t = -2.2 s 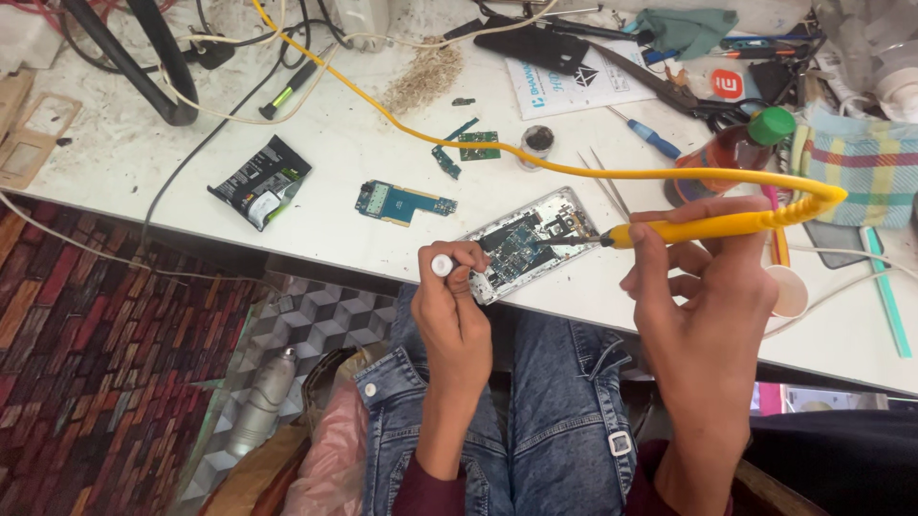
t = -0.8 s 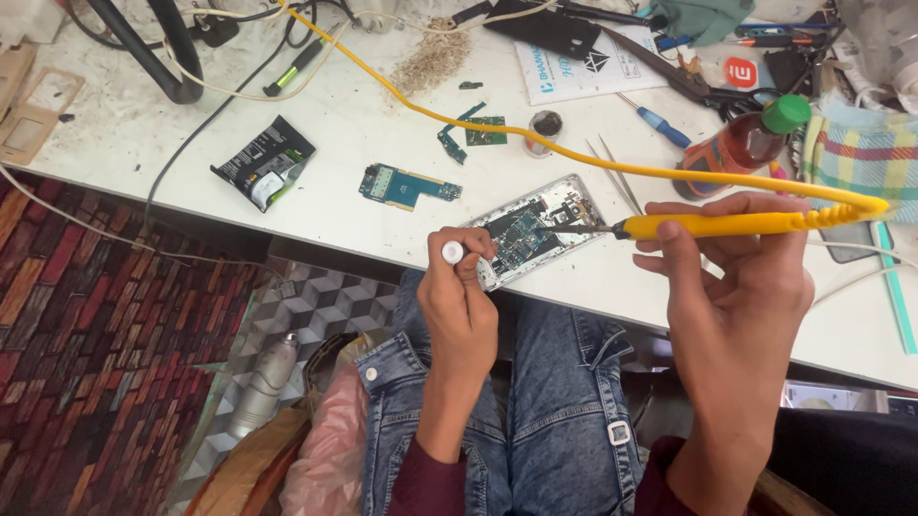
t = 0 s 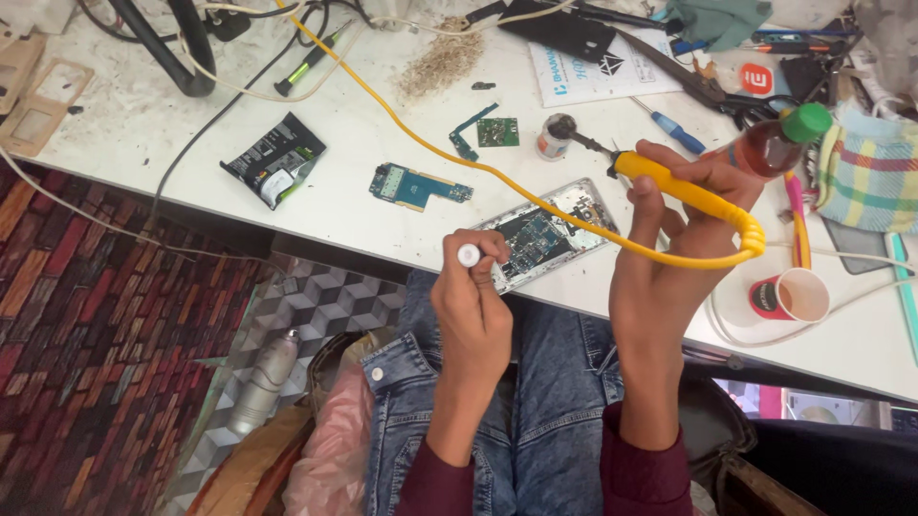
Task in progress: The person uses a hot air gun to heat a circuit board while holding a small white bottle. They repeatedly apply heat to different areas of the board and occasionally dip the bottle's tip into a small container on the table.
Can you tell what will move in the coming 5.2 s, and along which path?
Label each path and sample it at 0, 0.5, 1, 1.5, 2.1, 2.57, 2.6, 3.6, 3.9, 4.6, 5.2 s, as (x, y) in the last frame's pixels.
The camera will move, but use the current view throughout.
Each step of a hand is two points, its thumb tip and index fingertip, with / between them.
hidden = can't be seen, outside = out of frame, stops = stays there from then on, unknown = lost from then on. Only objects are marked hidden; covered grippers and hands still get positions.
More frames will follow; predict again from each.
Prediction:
yellow soldering iron: (668, 183) (697, 192) (689, 193) (664, 188) (666, 163) (674, 168) (670, 169) (687, 152) (710, 164) (711, 161) (674, 154)
small white flux jar: (555, 136) (564, 145) (567, 145) (558, 140) (551, 133) (547, 157) (549, 158) (562, 159) (559, 162) (551, 147) (554, 141)
right hand: (646, 174)/(682, 179) (672, 186)/(717, 183) (665, 188)/(706, 184) (642, 184)/(671, 185) (643, 162)/(690, 144) (649, 168)/(707, 136) (644, 171)/(701, 137) (656, 140)/(703, 139) (690, 152)/(738, 147) (691, 147)/(736, 136) (655, 146)/(694, 133)

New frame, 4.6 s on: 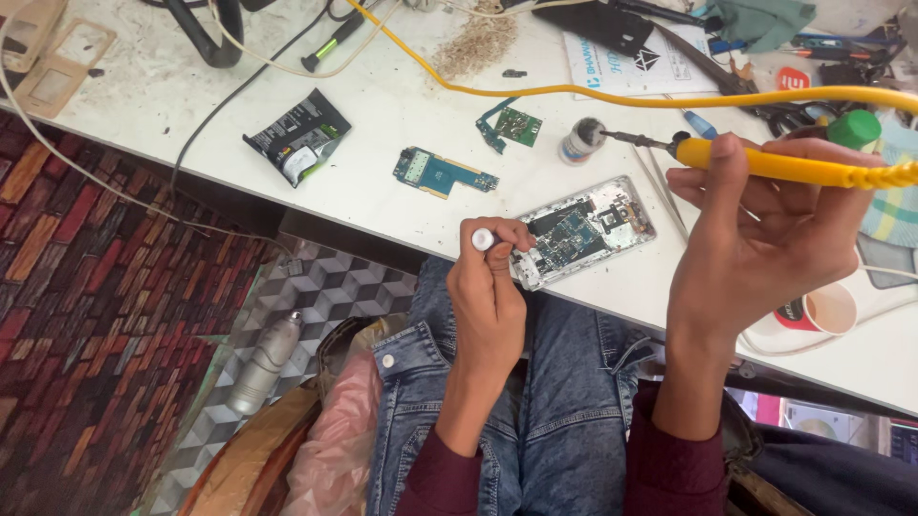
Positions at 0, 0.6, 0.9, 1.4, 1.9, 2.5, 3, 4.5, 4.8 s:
yellow soldering iron: (755, 163) (715, 154) (755, 172) (806, 248) (782, 249) (776, 255) (752, 250) (739, 240) (742, 240)
right hand: (733, 148)/(783, 139) (695, 145)/(738, 134) (732, 157)/(778, 162) (787, 232)/(839, 221) (762, 235)/(781, 223) (755, 234)/(780, 240) (729, 234)/(750, 237) (694, 233)/(749, 214) (696, 234)/(750, 219)

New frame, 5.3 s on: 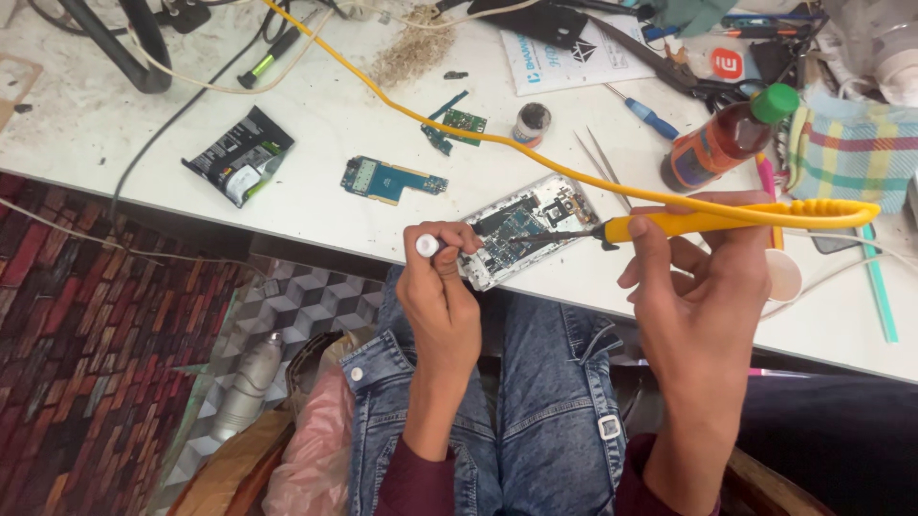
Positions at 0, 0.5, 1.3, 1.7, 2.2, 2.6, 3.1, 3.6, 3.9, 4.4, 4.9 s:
right hand: (638, 223)/(690, 196) (641, 221)/(686, 201) (642, 220)/(684, 202) (645, 219)/(688, 202) (645, 217)/(693, 198) (649, 217)/(694, 197) (651, 216)/(696, 197) (650, 217)/(697, 201) (642, 223)/(690, 198) (650, 222)/(691, 203) (659, 221)/(692, 199)

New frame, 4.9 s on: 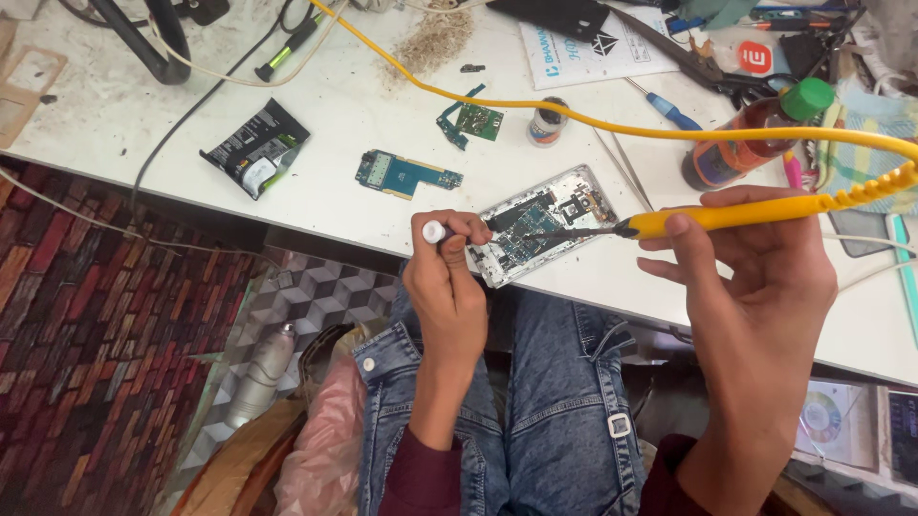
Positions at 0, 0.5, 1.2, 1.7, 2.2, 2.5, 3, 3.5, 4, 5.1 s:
yellow soldering iron: (711, 218) (713, 221) (713, 111) (655, 112) (728, 134) (759, 205) (707, 208) (700, 213) (698, 218) (699, 221)
right hand: (678, 220)/(714, 197) (677, 222)/(714, 190) (683, 111)/(725, 90) (626, 120)/(647, 98) (695, 139)/(743, 116) (748, 197)/(816, 178) (687, 200)/(747, 163) (669, 206)/(731, 175) (654, 217)/(735, 182) (654, 211)/(732, 191)

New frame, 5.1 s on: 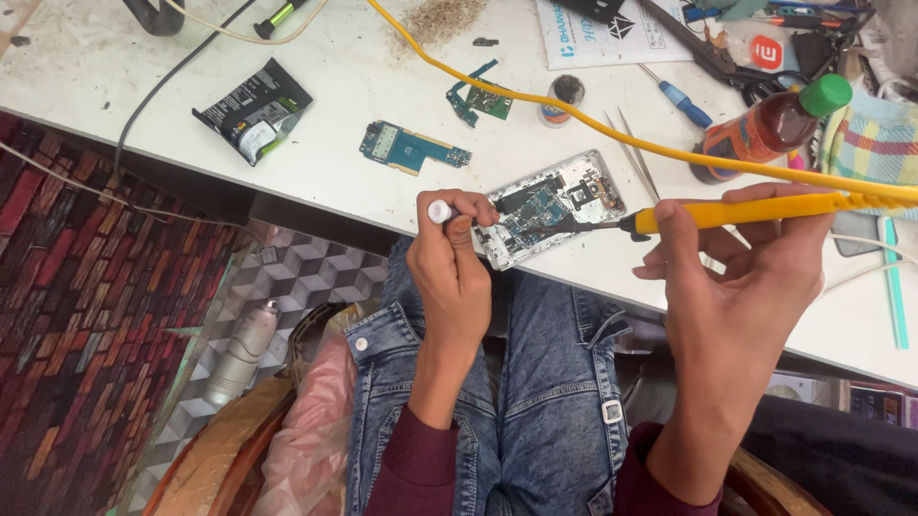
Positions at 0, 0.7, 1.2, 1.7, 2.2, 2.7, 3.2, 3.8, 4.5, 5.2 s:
small white-capped screwdriver: (440, 211) (440, 211) (443, 212) (431, 205) (463, 206) (521, 219) (506, 214) (498, 211) (483, 206) (481, 205)
left hand: (462, 205)/(472, 212) (461, 204)/(473, 210) (462, 204)/(474, 210) (454, 199)/(466, 205) (481, 209)/(490, 204) (506, 238)/(522, 214) (502, 217)/(518, 214) (499, 216)/(515, 213) (487, 214)/(508, 201) (487, 211)/(506, 201)

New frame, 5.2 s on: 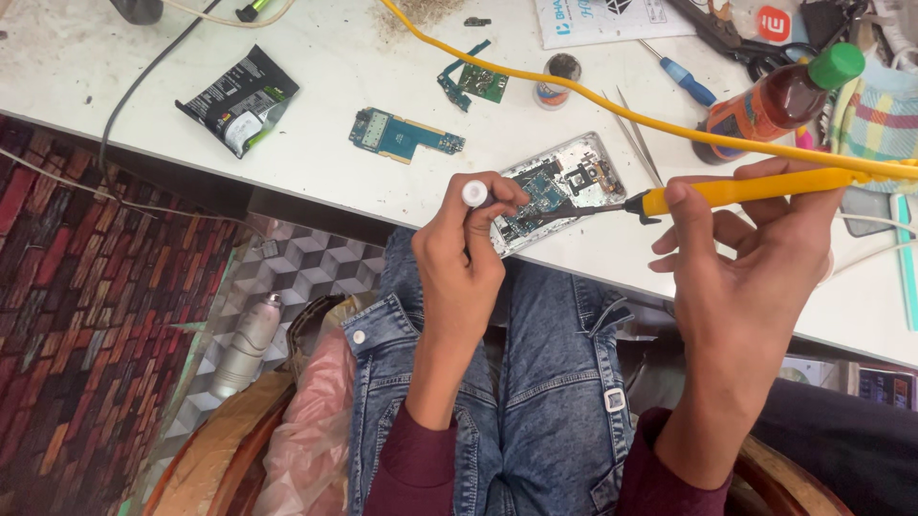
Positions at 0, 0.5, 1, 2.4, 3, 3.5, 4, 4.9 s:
yellow soldering iron: (723, 192) (723, 192) (723, 192) (780, 138) (695, 80) (708, 82) (782, 168) (749, 180)
right hand: (678, 180)/(758, 165) (681, 181)/(760, 162) (680, 182)/(758, 165) (753, 147)/(803, 131) (668, 97)/(705, 77) (679, 101)/(714, 82) (800, 173)/(808, 147) (752, 176)/(794, 165)

